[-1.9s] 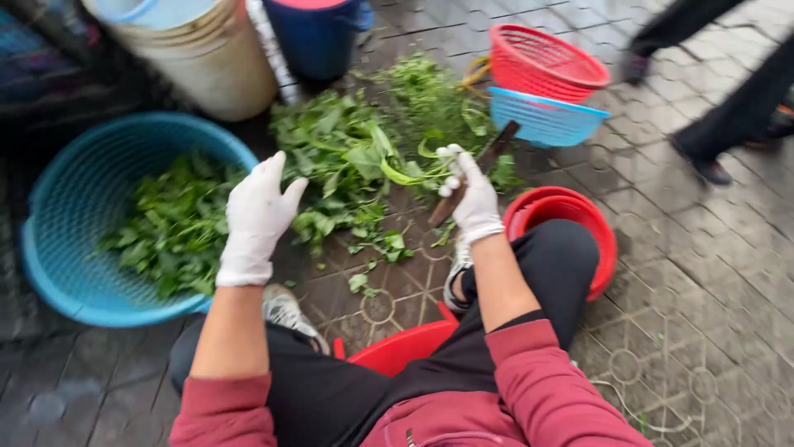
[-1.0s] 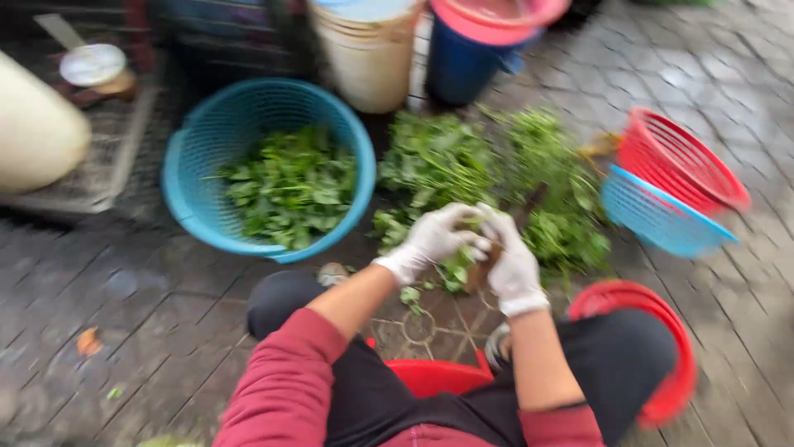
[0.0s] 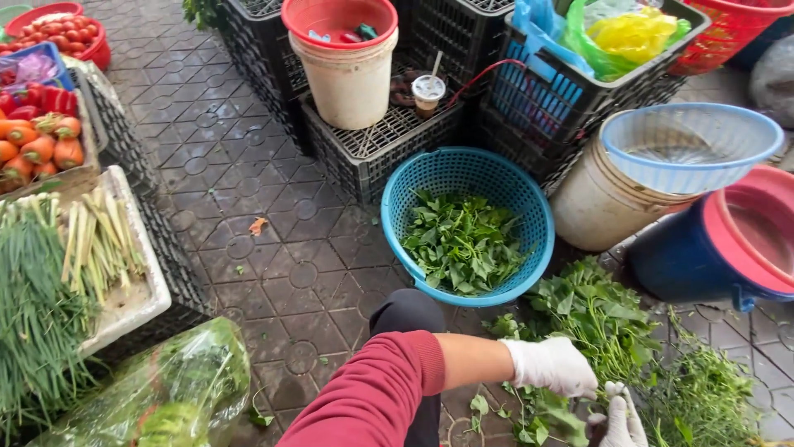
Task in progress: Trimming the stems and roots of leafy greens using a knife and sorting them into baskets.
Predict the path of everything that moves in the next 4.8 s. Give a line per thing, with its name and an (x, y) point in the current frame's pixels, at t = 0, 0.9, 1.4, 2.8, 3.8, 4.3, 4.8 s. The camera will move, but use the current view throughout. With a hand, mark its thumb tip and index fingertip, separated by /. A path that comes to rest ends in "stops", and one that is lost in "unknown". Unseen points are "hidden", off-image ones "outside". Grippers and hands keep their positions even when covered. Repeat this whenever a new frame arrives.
knife with wooden handle: hidden (643, 446) (579, 436) (617, 430) (638, 446) (648, 443) (635, 443)
bunch of leafy greens: hidden hidden hidden (543, 390) (551, 398) (560, 405) (562, 391)
left hand: (597, 401)/(572, 394) (575, 400)/(590, 391) (584, 388)/(575, 391) (561, 322)/(571, 308) (581, 383)/(578, 379) (596, 380)/(596, 352) (578, 374)/(573, 374)
right hand: (618, 396)/(619, 388) outside/(669, 411) (605, 395)/(586, 409) (610, 400)/(601, 403) (628, 405)/(637, 398) (626, 398)/(626, 412) (616, 398)/(635, 400)

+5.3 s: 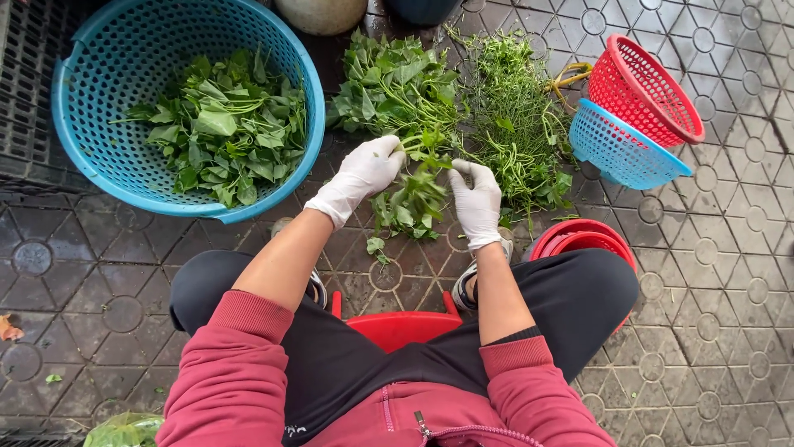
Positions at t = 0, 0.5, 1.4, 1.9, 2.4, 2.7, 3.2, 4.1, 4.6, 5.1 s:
knife with wooden handle: (457, 199) (436, 213) (456, 185) (453, 207) (470, 198) (481, 192) (498, 183) (487, 161) (477, 170) (465, 202)
bunch of leafy greens: (416, 186) (415, 182) (432, 176) (436, 165) (230, 91) hidden hidden hidden hidden hidden
thin leafy sprig: hidden hidden hidden hidden (409, 217) (406, 209) (439, 189) (403, 178) (425, 188) (381, 154)
left hand: (403, 155)/(401, 161) (407, 163)/(407, 164) (420, 186)/(415, 176) (421, 173)/(418, 177) (278, 122)/(218, 67) (319, 125)/(293, 90) (432, 146)/(420, 191) (401, 162)/(377, 154) (419, 195)/(415, 189) (397, 166)/(390, 170)
right hand: (446, 171)/(456, 160) (420, 170)/(430, 147) (466, 158)/(444, 148) (445, 158)/(443, 144) (434, 216)/(438, 208) (395, 214)/(397, 210) (474, 172)/(468, 190) (457, 150)/(460, 150) (454, 167)/(455, 172) (469, 157)/(442, 165)

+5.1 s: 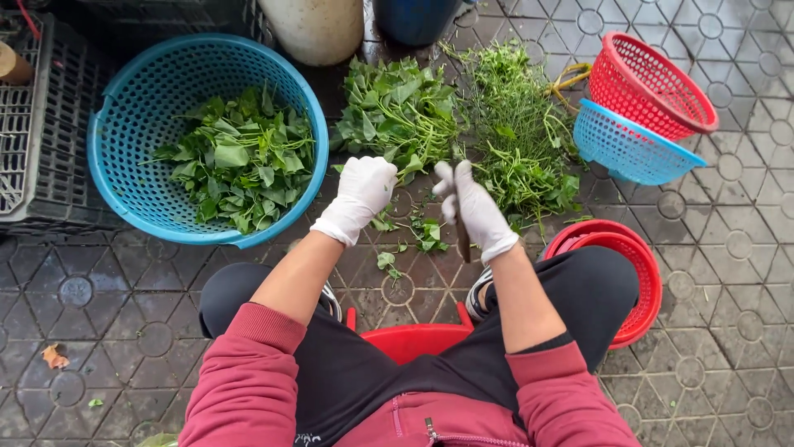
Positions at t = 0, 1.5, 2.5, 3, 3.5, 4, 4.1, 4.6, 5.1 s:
knife with wooden handle: (459, 207) (474, 221) (424, 199) (466, 202) (473, 202) (489, 207) (485, 213) (445, 213) (472, 208)
thin leafy sprig: (378, 168) (287, 123) hidden hidden hidden hidden hidden hidden hidden
bunch of long-stemmed leafy greens: hidden hidden (400, 159) (393, 152) (395, 138) (406, 164) (408, 175) (399, 175) (401, 184)
left hand: (394, 178)/(388, 183) (291, 161)/(264, 138) (342, 202)/(332, 168) (346, 164)/(337, 146) (411, 215)/(415, 187) (415, 184)/(412, 189) (412, 176)/(409, 186) (425, 197)/(420, 204) (357, 184)/(339, 135)
right hand: (457, 163)/(434, 173) (512, 175)/(491, 186) (419, 203)/(423, 198) (444, 188)/(443, 182) (447, 180)/(444, 177) (508, 164)/(471, 170) (492, 175)/(471, 165) (435, 168)/(437, 157) (469, 180)/(444, 180)

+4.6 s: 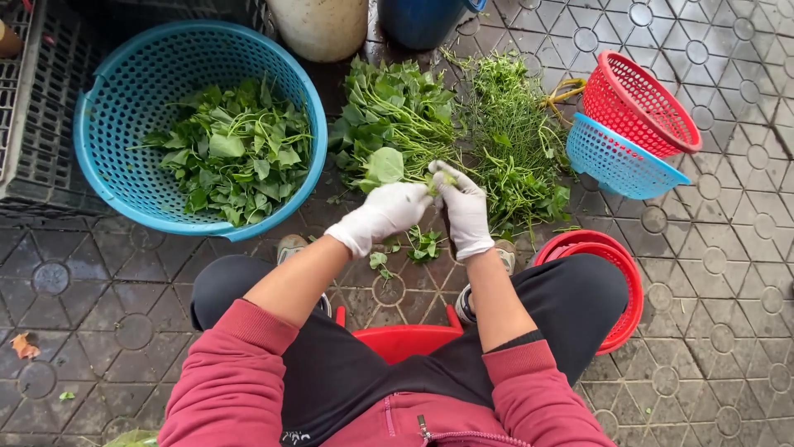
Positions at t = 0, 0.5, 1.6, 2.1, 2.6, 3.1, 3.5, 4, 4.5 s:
knife with wooden handle: (447, 217) (476, 214) (464, 209) (456, 207) (449, 208) (438, 211) (432, 213) (470, 229) (424, 223)
bunch of long-stemmed leafy greens: (403, 176) (406, 186) (415, 192) (429, 183) (396, 166) hidden hidden hidden hidden
thin leafy sprig: hidden hidden hidden hidden hidden (401, 224) (395, 210) (415, 187) (371, 172)
left hand: (428, 200)/(422, 207) (362, 182)/(348, 132) (336, 147)/(327, 129) (425, 196)/(418, 197) (424, 182)/(423, 183) (280, 140)/(248, 107) (341, 149)/(322, 127) (424, 197)/(421, 179) (377, 171)/(370, 179)
right hand: (440, 172)/(442, 161) (475, 185)/(450, 184) (473, 170)/(454, 171) (465, 173)/(443, 164) (463, 155)/(446, 163) (430, 226)/(431, 225) (428, 221)/(419, 217) (445, 198)/(444, 185) (432, 177)/(400, 184)

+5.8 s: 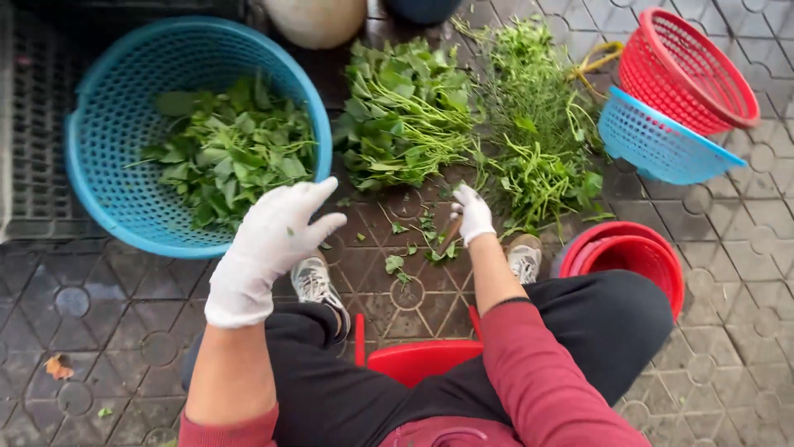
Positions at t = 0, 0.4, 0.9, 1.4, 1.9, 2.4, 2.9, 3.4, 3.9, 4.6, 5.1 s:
knife with wooden handle: hidden hidden hidden (500, 219) (489, 222) (493, 240) (470, 241) (464, 241) (474, 233) (467, 245) (452, 244)
bunch of leafy greens: (409, 159) (409, 159) (405, 164) (439, 221) (434, 221) (418, 218) (401, 175) (416, 194) (413, 224) (437, 179) (439, 193)
left hand: (336, 218)/(330, 181) (350, 236)/(343, 194) (360, 198)/(350, 164) (428, 203)/(411, 181) (443, 202)/(443, 197) (418, 209)/(418, 214) (395, 174)/(396, 178) (433, 211)/(433, 212) (367, 181)/(324, 144) (418, 190)/(415, 193) (423, 211)/(425, 212)
right hand: (460, 189)/(459, 184) (446, 158)/(454, 145) (452, 173)/(450, 170) (479, 171)/(485, 172) (454, 189)/(462, 173) (488, 175)/(473, 169) (455, 196)/(444, 180) (447, 193)/(453, 170) (483, 190)/(465, 172) (454, 202)/(444, 193) (446, 181)/(449, 185)

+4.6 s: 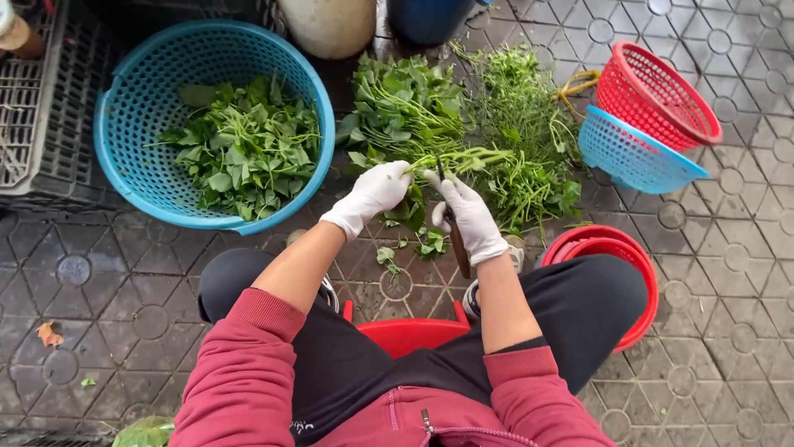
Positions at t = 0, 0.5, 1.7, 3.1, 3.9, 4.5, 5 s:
knife with wooden handle: (452, 220) (439, 224) (430, 214) (449, 202) (437, 210) (490, 244) (518, 263)
bunch of leafy greens: hidden hidden (396, 179) (421, 178) (423, 174) hidden hidden
left hand: (412, 177)/(409, 181) (415, 193)/(417, 194) (358, 159)/(349, 142) (411, 196)/(411, 177) (419, 181)/(417, 202) (237, 105)/(213, 87) (299, 160)/(291, 131)
right hand: (441, 178)/(434, 173) (436, 165)/(439, 172) (433, 169)/(433, 177) (452, 151)/(453, 152) (430, 151)/(423, 152) (499, 212)/(502, 220) (491, 244)/(489, 242)

